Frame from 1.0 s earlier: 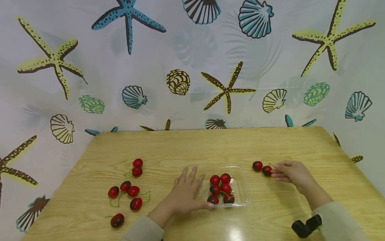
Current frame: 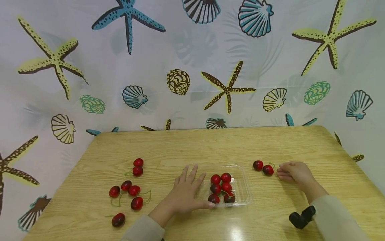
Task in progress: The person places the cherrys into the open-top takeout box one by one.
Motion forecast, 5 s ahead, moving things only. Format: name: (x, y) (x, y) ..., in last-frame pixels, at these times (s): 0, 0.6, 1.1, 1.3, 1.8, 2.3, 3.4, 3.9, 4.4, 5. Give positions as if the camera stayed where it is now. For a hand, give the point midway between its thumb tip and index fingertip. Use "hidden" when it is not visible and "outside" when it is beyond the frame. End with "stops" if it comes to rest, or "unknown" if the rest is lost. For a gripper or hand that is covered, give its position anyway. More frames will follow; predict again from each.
pair of red cherries joined by stems: (263, 168) (263, 168) (263, 168) (262, 170) (263, 169) (260, 167) (249, 172) (245, 174) (241, 177) (238, 182)
right hand: (261, 160) (257, 158) (255, 159) (255, 160) (255, 157) (253, 154) (242, 157) (237, 159) (234, 161) (230, 167)

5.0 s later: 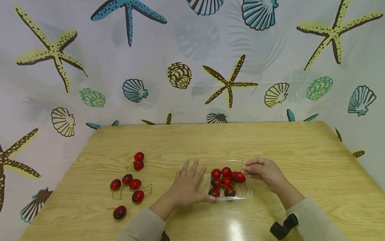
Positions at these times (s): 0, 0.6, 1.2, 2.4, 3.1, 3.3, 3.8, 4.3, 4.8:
pair of red cherries joined by stems: (238, 177) (234, 183) stops
clear plastic takeout box: (226, 180) (226, 180) (226, 180) (212, 180) stops
right hand: (230, 162) (231, 164) (231, 162) (216, 170) stops

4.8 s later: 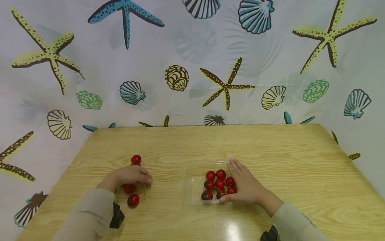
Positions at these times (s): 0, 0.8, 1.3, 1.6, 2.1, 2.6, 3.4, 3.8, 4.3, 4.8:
pair of red cherries joined by stems: (131, 194) (128, 197) (132, 199) (138, 196) (153, 187) (169, 183) (189, 184) (194, 182) (197, 183) (196, 186)
left hand: (147, 175) (139, 181) (142, 179) (146, 175) (158, 166) (171, 162) (186, 162) (190, 161) (187, 164) (186, 166)

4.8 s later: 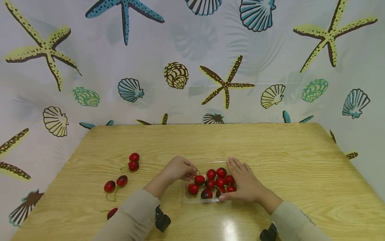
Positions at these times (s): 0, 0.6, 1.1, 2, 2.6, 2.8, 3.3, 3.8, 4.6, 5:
left hand: (186, 165) (187, 168) (185, 164) (171, 158) (151, 158) (145, 159) (129, 163) (116, 172) (104, 187) (103, 193)

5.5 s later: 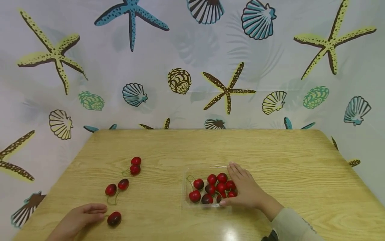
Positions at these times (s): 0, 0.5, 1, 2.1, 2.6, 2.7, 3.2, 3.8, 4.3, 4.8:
single dark red cherry: (114, 219) (114, 219) (115, 218) (115, 205) (131, 191) (135, 188) (157, 179) (181, 175) (196, 175) (204, 176)
left hand: (106, 202) (106, 205) (106, 207) (108, 204) (122, 191) (126, 188) (145, 179) (166, 174) (180, 174) (186, 176)

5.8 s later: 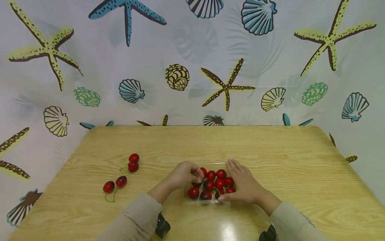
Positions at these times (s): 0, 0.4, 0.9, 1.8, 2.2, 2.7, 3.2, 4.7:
left hand: (191, 174) (189, 168) (178, 164) (137, 164) (123, 168) (109, 174) (100, 182) (108, 190)

